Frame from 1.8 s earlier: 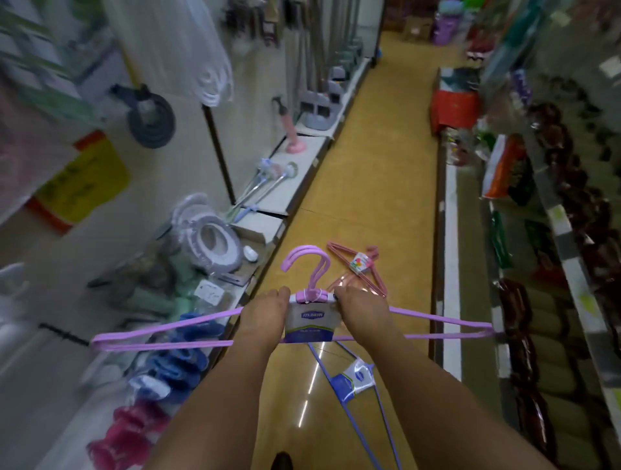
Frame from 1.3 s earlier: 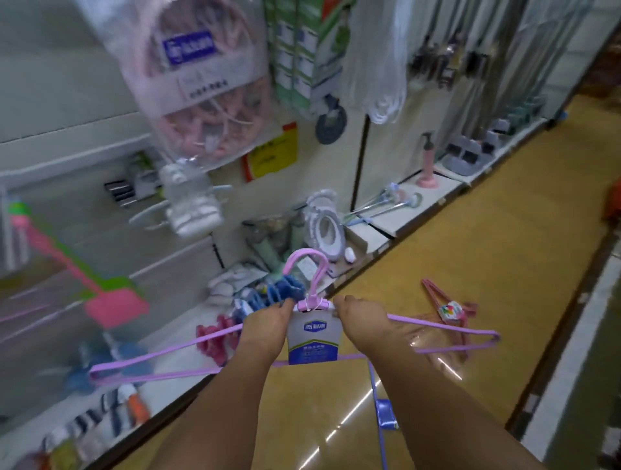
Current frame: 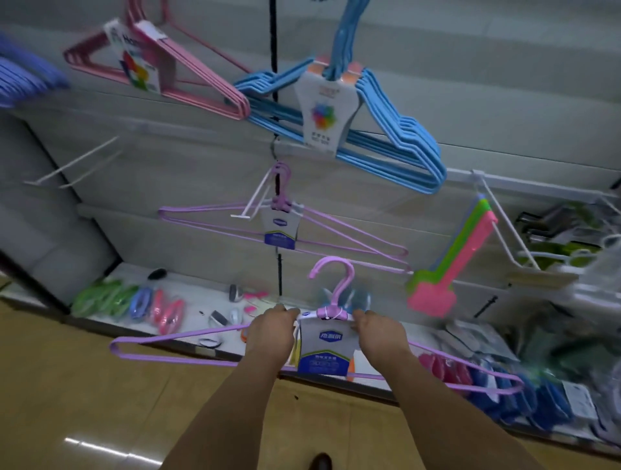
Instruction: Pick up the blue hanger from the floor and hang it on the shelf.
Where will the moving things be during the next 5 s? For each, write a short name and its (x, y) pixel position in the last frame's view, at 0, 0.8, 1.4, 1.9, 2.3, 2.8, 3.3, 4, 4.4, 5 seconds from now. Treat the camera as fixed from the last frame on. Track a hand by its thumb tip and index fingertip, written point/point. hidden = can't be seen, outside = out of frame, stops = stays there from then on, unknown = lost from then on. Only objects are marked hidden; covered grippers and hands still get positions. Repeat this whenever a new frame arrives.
purple hanger pack: (325, 344) (279, 248) (258, 237) (262, 224) (264, 222) (263, 219) (266, 225) (266, 225) hidden hidden
left hand: (285, 322)/(297, 309) (257, 232)/(257, 239) (236, 229)/(251, 218) (240, 218)/(250, 214) (247, 213)/(253, 209) (250, 217)/(254, 211) (296, 267)/(299, 257) outside outside outside
right hand: (366, 324)/(356, 308) (310, 239)/(307, 235) (293, 234)/(292, 231) (292, 226)/(295, 221) (289, 226)/(298, 216) (296, 230)/(309, 223) (363, 296)/(378, 294) outside outside outside

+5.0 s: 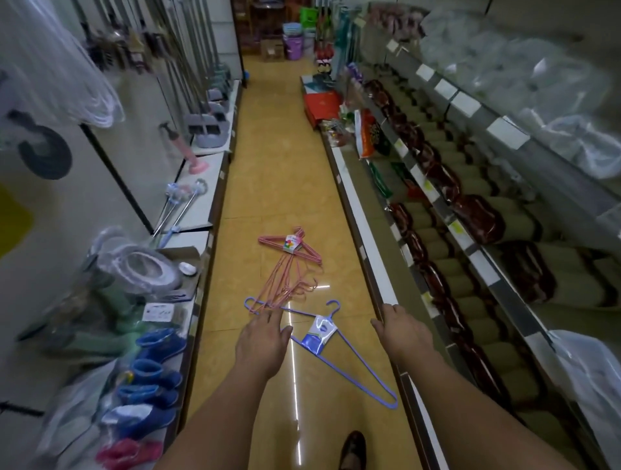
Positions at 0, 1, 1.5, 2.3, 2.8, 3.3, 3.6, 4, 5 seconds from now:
blue hanger pack: (319, 333) (319, 333) (319, 333) (319, 336) (315, 340) (315, 343) (313, 331) (294, 284) (213, 327)
left hand: (289, 320)/(282, 302) (313, 309)/(307, 302) (318, 328)/(315, 317) (324, 339)/(318, 326) (310, 323)/(312, 315) (307, 328)/(307, 328) (298, 322)/(300, 321) (276, 279)/(279, 275) (167, 347)/(160, 322)
right hand: (372, 314)/(381, 311) (350, 301)/(356, 299) (342, 327)/(346, 325) (328, 331)/(334, 331) (327, 341)/(324, 339) (325, 344)/(324, 346) (324, 326)/(323, 327) (309, 276)/(309, 279) (211, 289)/(210, 282)

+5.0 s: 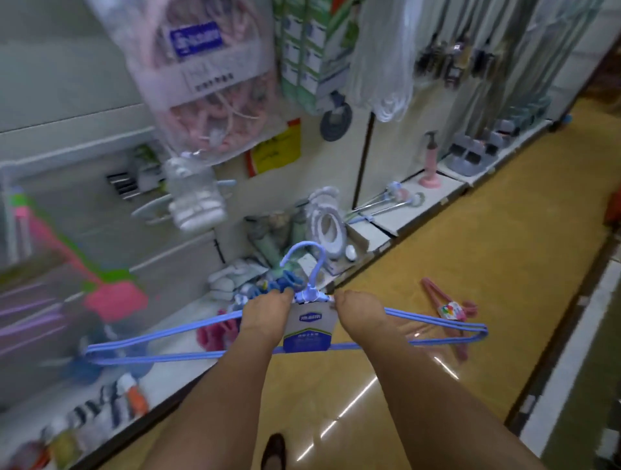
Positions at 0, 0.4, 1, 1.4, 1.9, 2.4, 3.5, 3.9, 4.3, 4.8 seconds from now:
blue hanger pack: (310, 327) (183, 384) outside outside outside outside outside outside outside outside
left hand: (275, 307)/(287, 287) (117, 387)/(134, 361) outside outside outside outside outside outside outside outside
right hand: (333, 298)/(338, 292) (211, 339)/(208, 327) outside outside outside outside outside outside outside outside

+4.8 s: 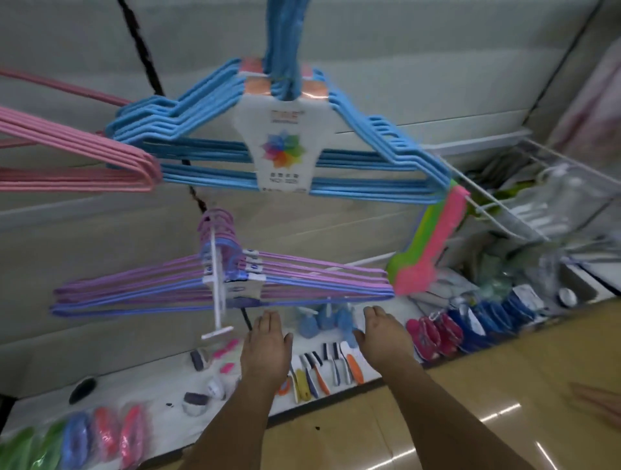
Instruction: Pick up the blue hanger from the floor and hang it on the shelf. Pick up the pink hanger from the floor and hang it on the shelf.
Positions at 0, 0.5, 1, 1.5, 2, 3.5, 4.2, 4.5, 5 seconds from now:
bunch of loose pink hangers: (597, 399) (597, 399) (597, 399) (597, 399) (597, 399) (597, 399) (610, 422) (611, 428) (606, 434)
left hand: (289, 327)/(272, 304) (523, 385)/(498, 344) outside outside outside outside outside/(612, 389) outside/(611, 396) outside
right hand: (355, 325)/(365, 306) outside outside outside outside outside outside outside outside

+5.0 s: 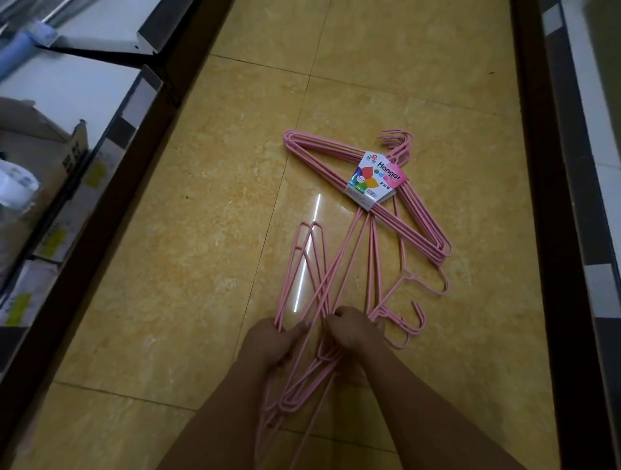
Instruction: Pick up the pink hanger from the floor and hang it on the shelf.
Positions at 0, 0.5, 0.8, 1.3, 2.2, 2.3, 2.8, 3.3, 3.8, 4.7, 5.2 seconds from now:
bunch of loose pink hangers: (310, 325) (311, 330) (314, 332) (328, 330) (327, 341) (328, 342) (328, 333) (316, 379) (451, 295) hidden hidden
left hand: (311, 318)/(291, 337) (312, 325)/(307, 344) (308, 338)/(303, 342) (308, 321)/(319, 339) (322, 332)/(326, 334) (319, 338)/(324, 338) (319, 313)/(324, 320) (300, 341)/(301, 369) unknown
right hand: (329, 310)/(331, 317) (316, 321)/(329, 322) (327, 302)/(336, 316) (327, 327)/(339, 324) (353, 309)/(349, 313) (348, 305)/(351, 308) (310, 332)/(317, 333) (347, 361)/(339, 392) unknown

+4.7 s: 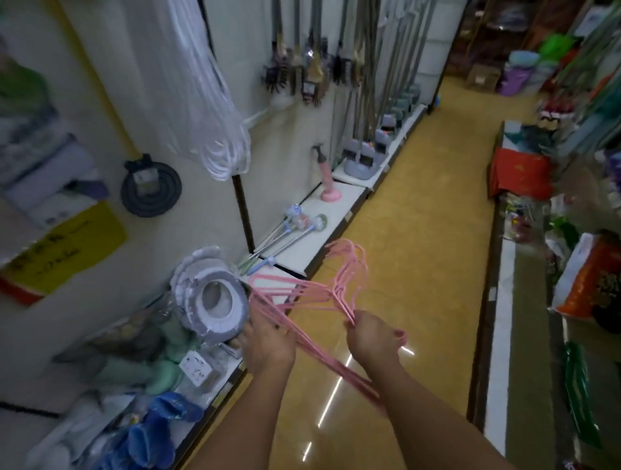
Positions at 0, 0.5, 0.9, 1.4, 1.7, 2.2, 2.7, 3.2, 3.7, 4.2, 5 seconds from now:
bunch of loose pink hangers: (320, 320) (255, 360) outside outside hidden hidden hidden hidden hidden hidden hidden
left hand: (295, 322)/(250, 303) (235, 361)/(222, 354) outside unknown
right hand: (353, 320)/(350, 320) (282, 334)/(262, 318) outside outside unknown

